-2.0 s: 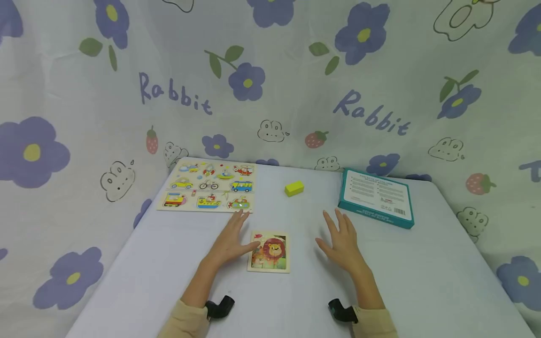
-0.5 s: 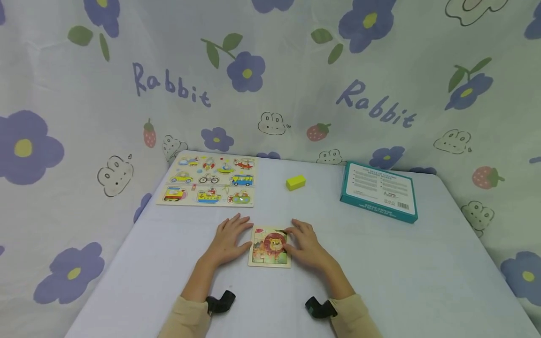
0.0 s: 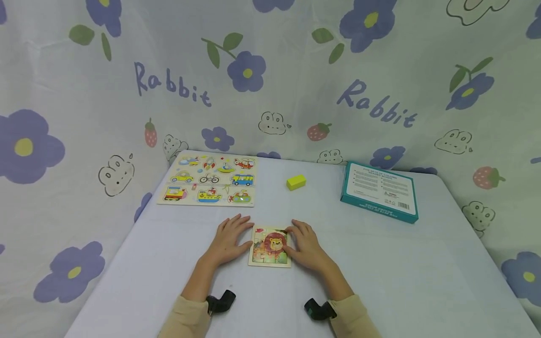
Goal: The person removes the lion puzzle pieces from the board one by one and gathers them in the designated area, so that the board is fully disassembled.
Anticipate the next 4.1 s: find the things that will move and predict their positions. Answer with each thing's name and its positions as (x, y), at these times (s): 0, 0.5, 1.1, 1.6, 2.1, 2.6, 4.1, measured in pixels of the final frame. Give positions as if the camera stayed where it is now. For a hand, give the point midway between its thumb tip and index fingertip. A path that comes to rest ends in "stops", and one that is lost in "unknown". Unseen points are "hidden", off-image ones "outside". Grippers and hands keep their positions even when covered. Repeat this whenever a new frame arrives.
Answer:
dark green and red corner puzzle piece: (281, 235) (281, 235) (281, 234) (281, 234) (280, 235) (279, 235) (327, 231)
right hand: (279, 242) (278, 241) (279, 240) (280, 238) (278, 237) (278, 236) (328, 231)

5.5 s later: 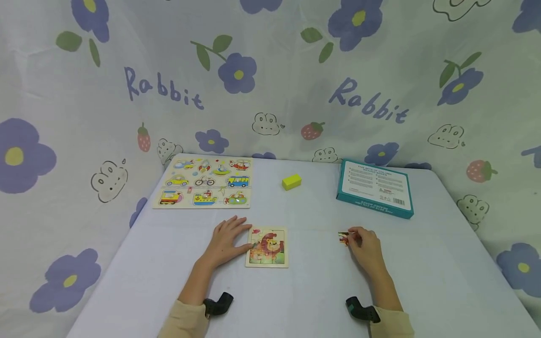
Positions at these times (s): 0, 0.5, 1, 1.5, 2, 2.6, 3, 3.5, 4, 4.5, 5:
right hand: (346, 237) (346, 236) (338, 240) (339, 237) (322, 231) (293, 229) (278, 235) (267, 241) stops

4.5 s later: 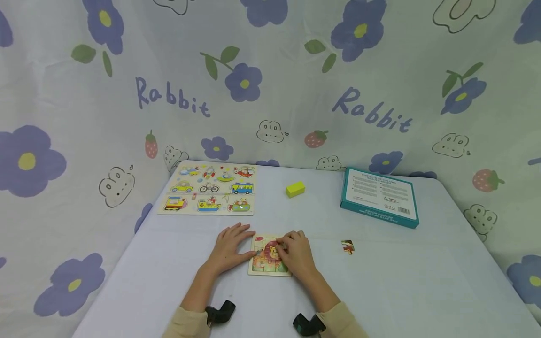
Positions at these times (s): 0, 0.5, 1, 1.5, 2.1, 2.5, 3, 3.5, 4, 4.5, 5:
cream puzzle piece with red mane: (271, 242) (271, 242) (272, 241) (271, 241) (272, 241) (272, 240) (270, 240) (274, 236) (284, 233) (307, 232) (326, 235)
right hand: (271, 247) (271, 247) (271, 247) (272, 246) (272, 245) (271, 245) (272, 245) (274, 241) (285, 238) (310, 236) (328, 239)

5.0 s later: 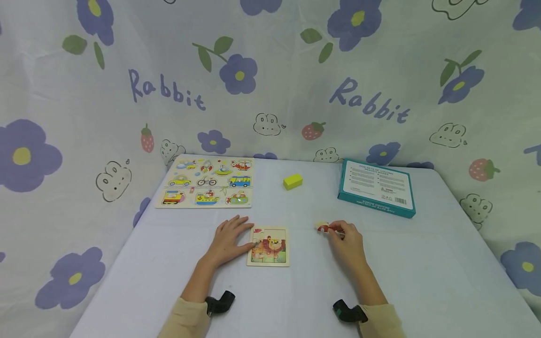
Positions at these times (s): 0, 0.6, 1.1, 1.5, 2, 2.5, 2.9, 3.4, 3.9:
cream puzzle piece with red mane: (323, 227) (328, 235) stops
right hand: (326, 231) (332, 237) (334, 239) (335, 239) (337, 238) (337, 237) (324, 237) (288, 238) (266, 237)

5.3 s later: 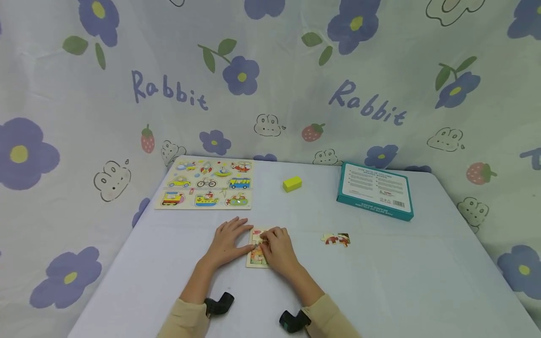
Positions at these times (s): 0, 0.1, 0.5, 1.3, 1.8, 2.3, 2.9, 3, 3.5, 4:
cream corner puzzle piece with red logo: (257, 234) (257, 234) (257, 234) (258, 234) (259, 232) (260, 232) (282, 229) (285, 229) (300, 230) (310, 233)
right hand: (255, 244) (255, 244) (255, 243) (256, 241) (256, 240) (258, 239) (281, 235) (284, 235) (299, 236) (311, 240)

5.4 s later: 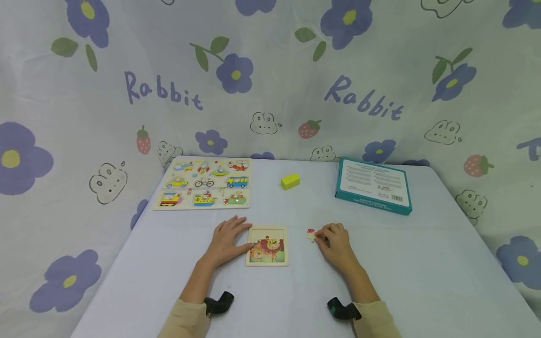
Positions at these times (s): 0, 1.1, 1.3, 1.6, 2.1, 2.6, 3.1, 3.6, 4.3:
right hand: (312, 241) (299, 241) (296, 240) (290, 237) (275, 243) (272, 247) stops

